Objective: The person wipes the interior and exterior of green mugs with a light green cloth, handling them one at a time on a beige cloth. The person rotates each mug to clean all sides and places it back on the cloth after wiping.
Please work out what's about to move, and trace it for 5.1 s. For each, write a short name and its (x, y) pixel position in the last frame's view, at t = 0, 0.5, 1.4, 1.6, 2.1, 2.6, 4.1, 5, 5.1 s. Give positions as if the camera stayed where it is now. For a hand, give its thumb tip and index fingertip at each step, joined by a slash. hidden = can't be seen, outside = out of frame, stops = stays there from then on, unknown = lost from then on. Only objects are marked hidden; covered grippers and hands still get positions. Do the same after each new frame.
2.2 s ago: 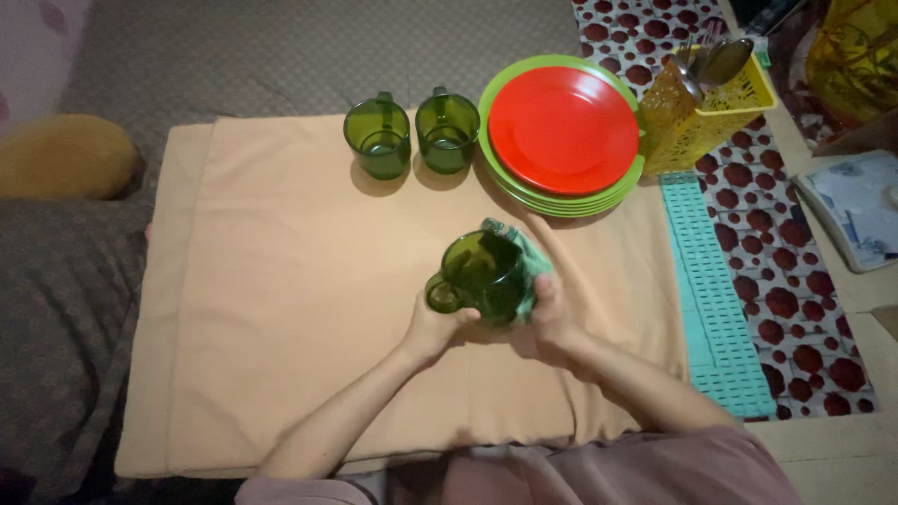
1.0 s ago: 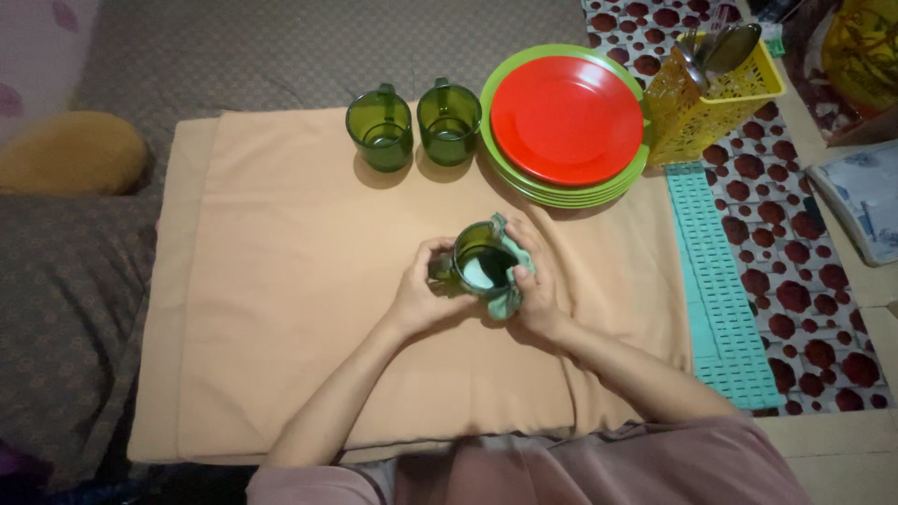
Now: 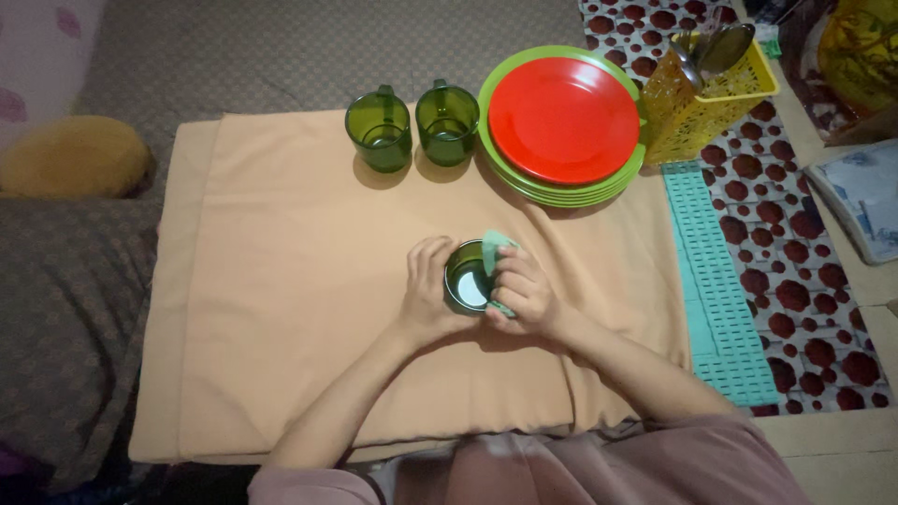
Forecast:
light green cloth: (498, 262) (501, 259) (511, 256) (510, 254) (512, 260) (506, 263) (498, 283) stops
left hand: (488, 313)/(454, 240) (480, 317)/(466, 231) (474, 315)/(460, 238) (489, 310)/(445, 230) (469, 319)/(469, 234) (478, 326)/(463, 243) (487, 314)/(453, 239) (478, 311)/(454, 238) (471, 312)/(459, 241)

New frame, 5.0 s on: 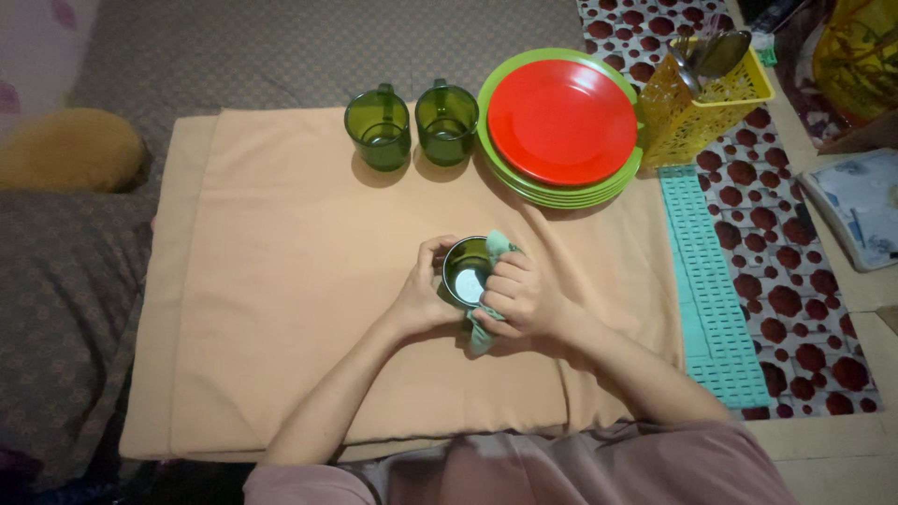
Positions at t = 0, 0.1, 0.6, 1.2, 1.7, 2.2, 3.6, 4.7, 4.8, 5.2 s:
left hand: (477, 312)/(454, 239) (469, 314)/(459, 242) (457, 319)/(465, 231) (463, 319)/(461, 244) (456, 306)/(449, 238) (476, 308)/(451, 242) (489, 308)/(447, 243) (490, 313)/(450, 241) (487, 316)/(451, 242) (476, 318)/(467, 238)

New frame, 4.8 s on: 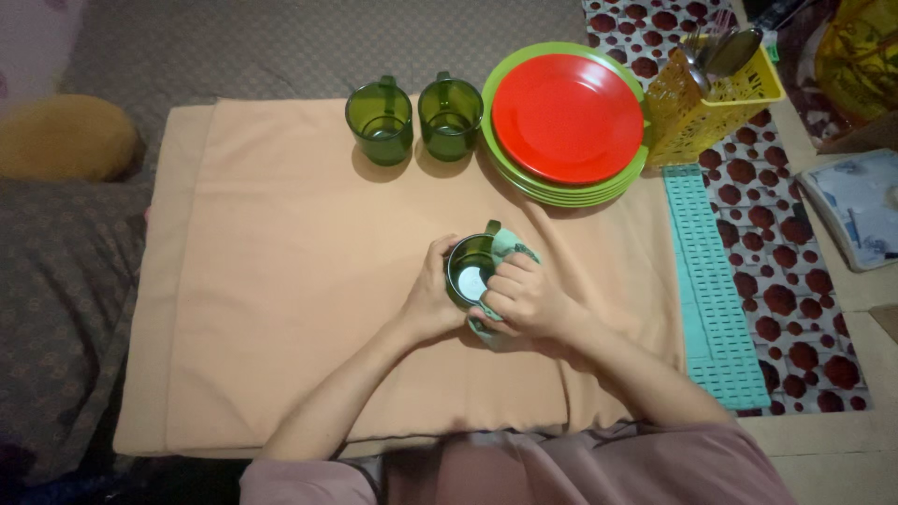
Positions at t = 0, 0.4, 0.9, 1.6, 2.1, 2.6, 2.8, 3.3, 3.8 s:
green glass mug: (476, 269) (476, 270) (463, 256) (455, 254) (463, 251) (473, 243) (480, 247) (477, 248) (474, 237)
light green cloth: (504, 268) (511, 267) (528, 259) (517, 247) (524, 241) (536, 232) (534, 226) (496, 244) (540, 224)
left hand: (490, 313)/(454, 237) (479, 315)/(471, 233) (483, 301)/(442, 224) (478, 298)/(431, 221) (494, 287)/(436, 220) (493, 283)/(442, 213) (488, 292)/(447, 216) (495, 291)/(443, 225) (492, 280)/(435, 221)
right hand: (473, 308)/(500, 305) (472, 307)/(498, 302) (540, 241)/(541, 245) (505, 308)/(493, 269) (515, 283)/(503, 258) (516, 270)/(509, 217) (538, 249)/(531, 213) (515, 259)/(495, 219) (518, 267)/(516, 226)

